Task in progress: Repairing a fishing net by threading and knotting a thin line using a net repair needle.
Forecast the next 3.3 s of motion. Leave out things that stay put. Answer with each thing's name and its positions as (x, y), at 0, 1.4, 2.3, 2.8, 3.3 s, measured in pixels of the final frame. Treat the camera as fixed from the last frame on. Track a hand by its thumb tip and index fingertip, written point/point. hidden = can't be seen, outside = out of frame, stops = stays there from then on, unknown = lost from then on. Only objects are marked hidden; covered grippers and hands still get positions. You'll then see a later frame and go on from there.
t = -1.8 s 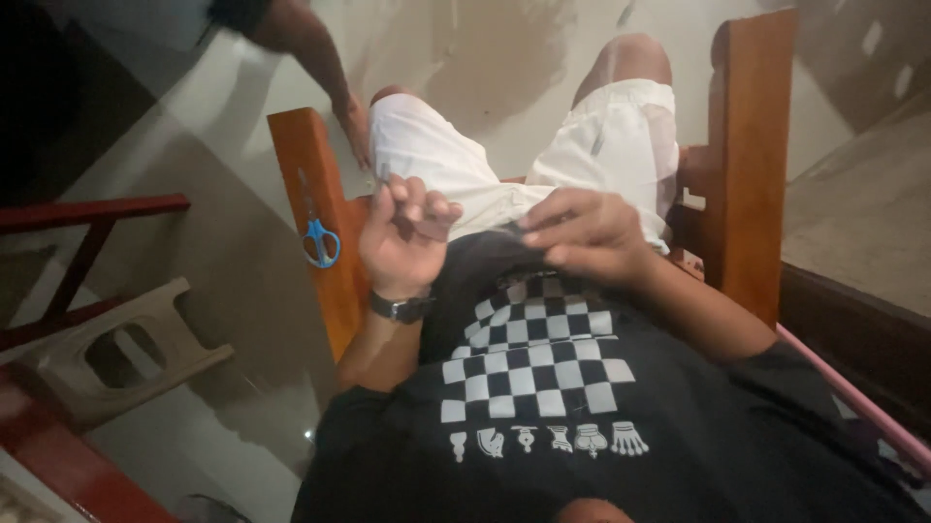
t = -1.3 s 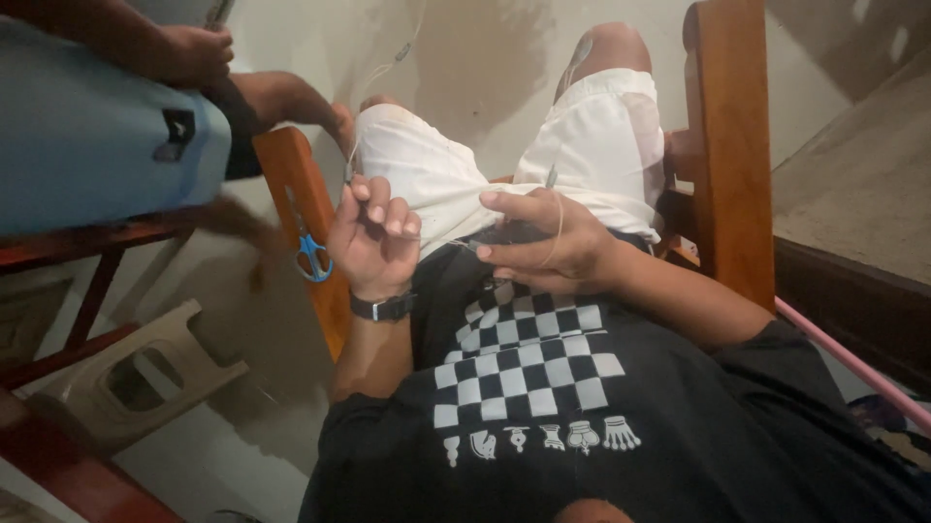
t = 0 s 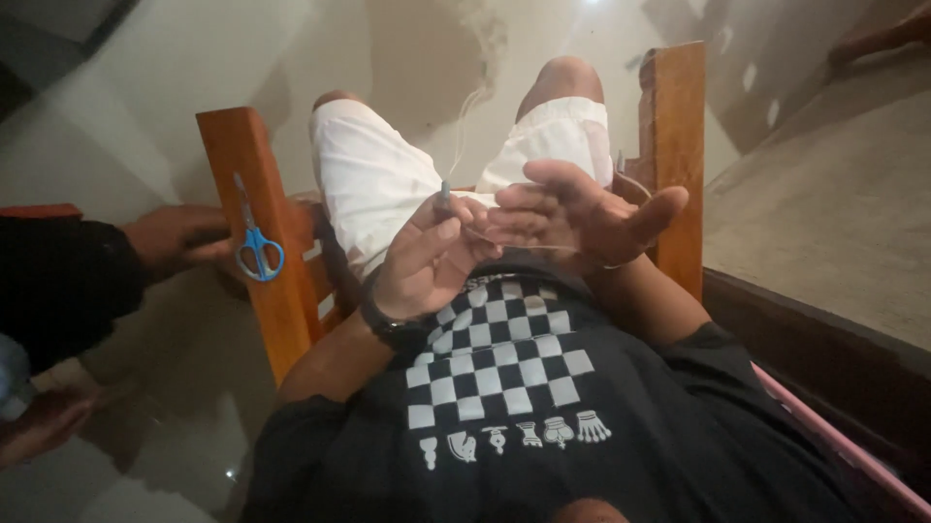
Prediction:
fishing net line with lead sinkers: (524, 245) (585, 223) (624, 167) (653, 147) (681, 211)
left hand: (452, 225)/(465, 220) (528, 506)/(520, 505) (411, 9)/(422, 7) outside/(517, 51) outside
right hand: (667, 191)/(537, 153) (657, 137)/(551, 107) (629, 106)/(630, 96) (697, 110)/(638, 86) (695, 107)/(601, 94)

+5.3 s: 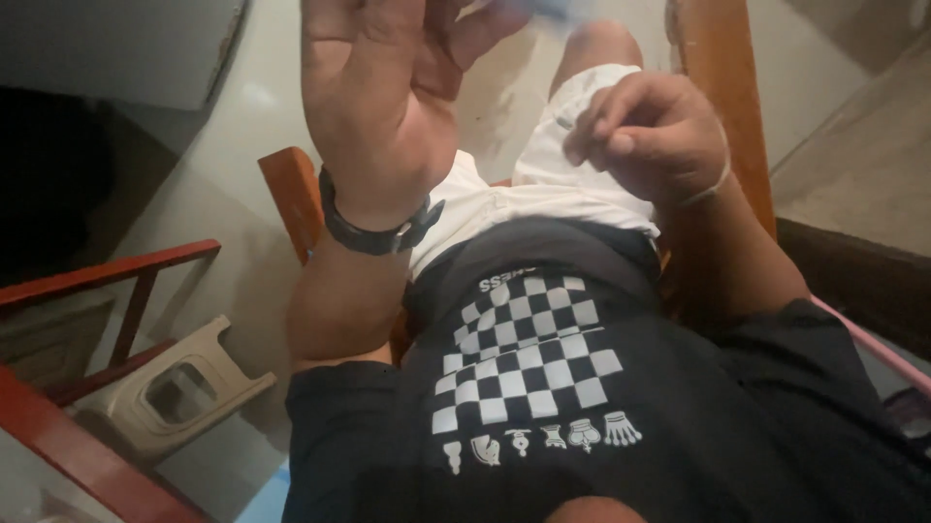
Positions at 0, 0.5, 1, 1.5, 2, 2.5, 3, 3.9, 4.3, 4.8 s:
blue net repair needle: (531, 12) (489, 98) (545, 119) (499, 116) (517, 135) (500, 165) (522, 208) (483, 168) (442, 169) (474, 98)
fishing net line with lead sinkers: (698, 182) (729, 194) (703, 205) (609, 126) (575, 129) (569, 127) (573, 118) (580, 97) (569, 112) (569, 85)
left hand: outside (481, 49)/(511, 85) (536, 93)/(577, 111) (483, 100)/(514, 100) (489, 104)/(536, 83) (501, 121)/(546, 109) (528, 156)/(567, 179) (433, 132)/(494, 117) (416, 136)/(456, 126) (489, 121)/(497, 120)
right hand: (618, 149)/(605, 138) (613, 160)/(592, 121) (567, 158)/(565, 156) (566, 152)/(566, 145) (567, 165)/(570, 162) (563, 170)/(571, 171) (553, 162)/(568, 164) (577, 139)/(589, 150) (582, 136)/(588, 148) (580, 153)/(569, 127)

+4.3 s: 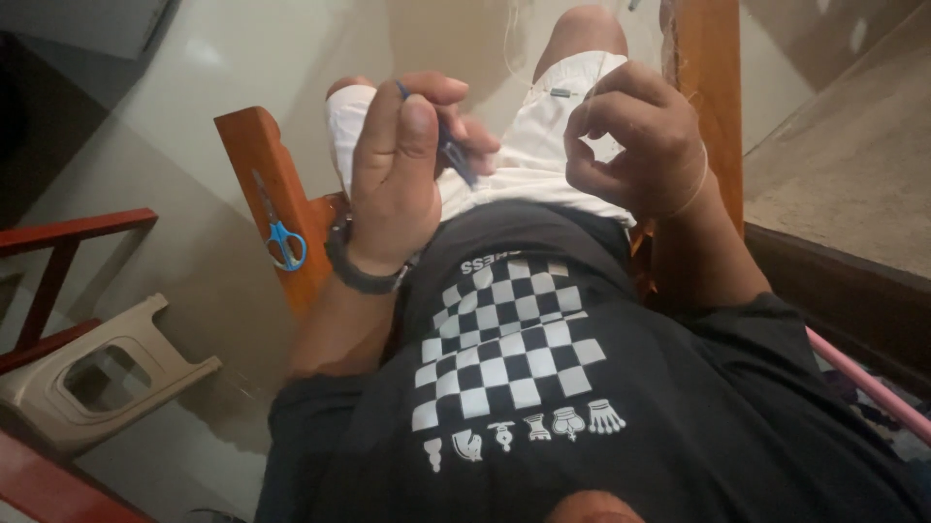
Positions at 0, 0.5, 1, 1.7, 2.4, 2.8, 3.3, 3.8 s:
blue net repair needle: (444, 145) (489, 68) (582, 82) (497, 141) (521, 162) (392, 138) (298, 92) (458, 194)
fishing net line with lead sinkers: (570, 96) (580, 66) (690, 150) (599, 85) (588, 91) (596, 92) (562, 115) (599, 111)
left hand: (419, 106)/(461, 99) (505, 96)/(511, 96) (608, 103)/(608, 102) (493, 39)/(553, 58) (526, 101)/(564, 79) (308, 65)/(361, 29) (194, 64)/outside (456, 138)/(498, 142)
right hand: (580, 123)/(588, 136) (586, 140)/(574, 112) (568, 197)/(537, 144) (575, 148)/(563, 139) (591, 134)/(570, 125) (623, 118)/(605, 123) (617, 161)/(601, 164) (682, 122)/(668, 119)

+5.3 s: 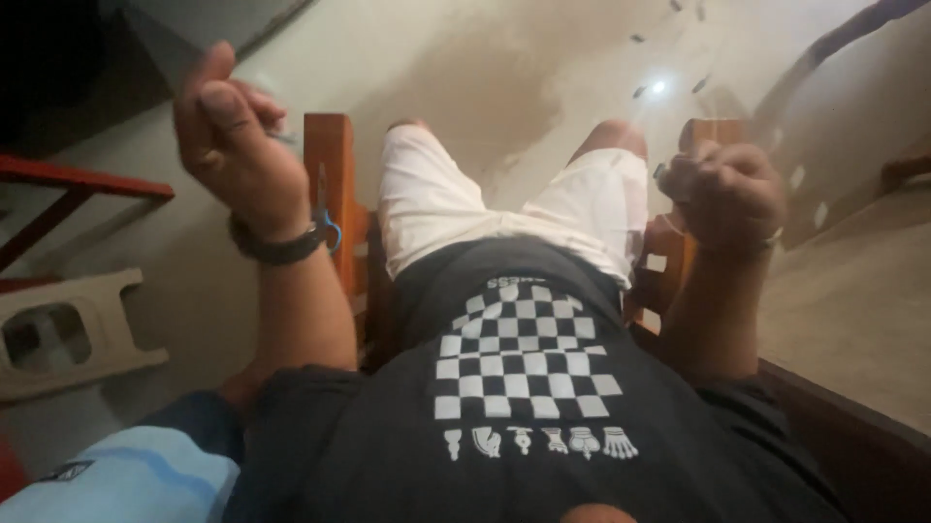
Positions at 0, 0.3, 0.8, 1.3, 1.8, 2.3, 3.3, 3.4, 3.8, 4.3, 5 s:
blue net repair needle: (266, 134) (155, 127) (117, 137) (127, 161) (242, 159) (244, 87) outside outside outside outside hidden
fishing net line with lead sinkers: (663, 171) (653, 166) (657, 174) (637, 160) (628, 155) (654, 118) (611, 84) (611, 123) (599, 104) (592, 113) (612, 89)
left hand: (212, 92)/(216, 56) (103, 103)/(139, 104) (104, 141)/(129, 139) (84, 118)/(121, 134) (217, 119)/(244, 130) (374, 5)/(396, 22) outside outside outside outside outside/(272, 18)
right hand: (716, 172)/(722, 210) (682, 166)/(667, 165) (677, 168)/(665, 168) (664, 151)/(653, 158) (640, 141)/(634, 146) (675, 88)/(673, 91) (615, 96)/(615, 91) (629, 98)/(632, 95) (623, 85)/(608, 83) (630, 71)/(626, 78) (624, 72)/(618, 77)

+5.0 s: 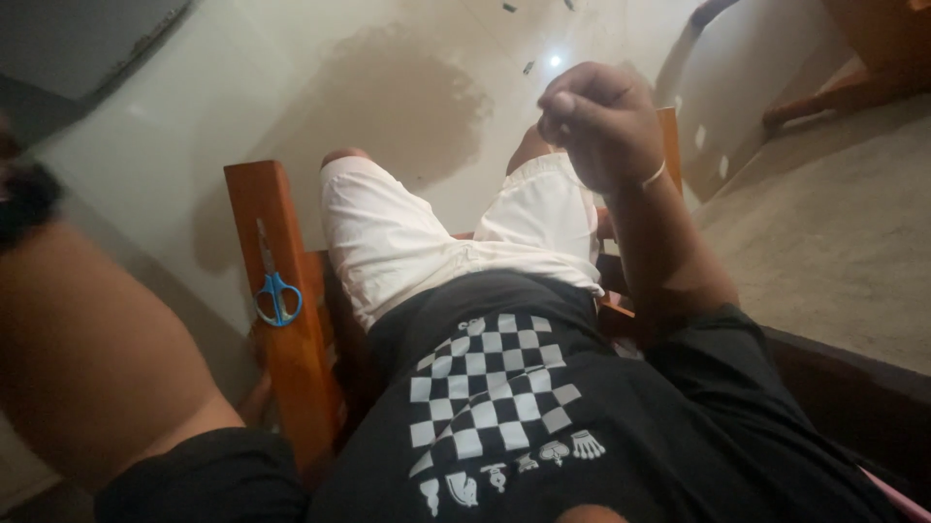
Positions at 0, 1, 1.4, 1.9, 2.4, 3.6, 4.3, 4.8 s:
blue net repair needle: hidden (486, 195) (490, 228) (474, 267) (460, 263) (419, 253) (439, 290) (427, 297)
fishing net line with lead sinkers: (547, 123) (558, 180) (549, 227) (568, 279) (567, 279) (531, 273) (550, 286) (542, 296)
left hand: (181, 17)/(148, 77) (527, 204)/(524, 211) (510, 226)/(517, 232) (502, 277)/(502, 279) (491, 274)/(488, 279) (434, 251)/(442, 259) (464, 304)/(465, 308) (454, 311)/(455, 312)
right hand: (557, 107)/(551, 111) (649, 183)/(604, 174) (686, 189)/(627, 195) (647, 240)/(612, 188) (674, 203)/(635, 186) (670, 228)/(581, 216) (618, 203)/(615, 213) (606, 230)/(570, 231)

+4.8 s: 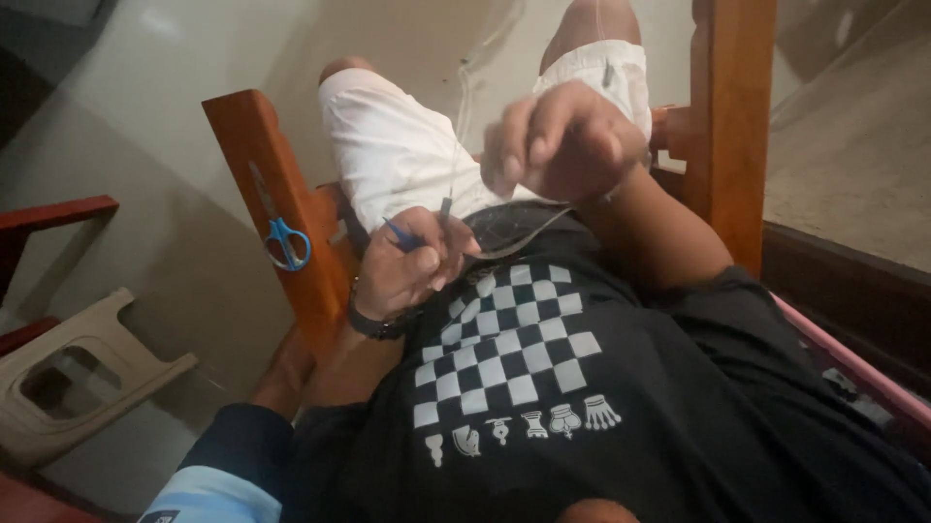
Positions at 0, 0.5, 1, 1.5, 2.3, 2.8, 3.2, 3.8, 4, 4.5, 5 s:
blue net repair needle: (406, 240) (381, 198) (507, 199) (513, 180) (481, 146) (467, 211) (448, 221) (496, 235) (496, 243) (480, 268) (509, 302)
fishing net line with lead sinkers: (527, 238) (514, 178) (582, 175) (590, 140) (582, 140) (562, 185) (557, 188) (584, 220) (570, 219) (564, 227) (564, 238)
left hand: (435, 254)/(440, 254) (428, 193)/(427, 193) (543, 181)/(554, 173) (581, 158)/(568, 162) (574, 149)/(573, 149) (545, 182)/(542, 190) (531, 187)/(524, 185) (556, 205)/(554, 201) (554, 207)/(556, 197) (540, 235)/(539, 222) (550, 270)/(555, 265)
right hand: (599, 157)/(546, 163) (677, 187)/(561, 165) (663, 163)/(595, 142) (640, 161)/(584, 148) (632, 169)/(561, 150) (649, 164)/(575, 149) (642, 155)/(571, 148) (654, 161)/(597, 147) (637, 156)/(579, 145) (568, 184)/(564, 179) (557, 223)/(546, 218)

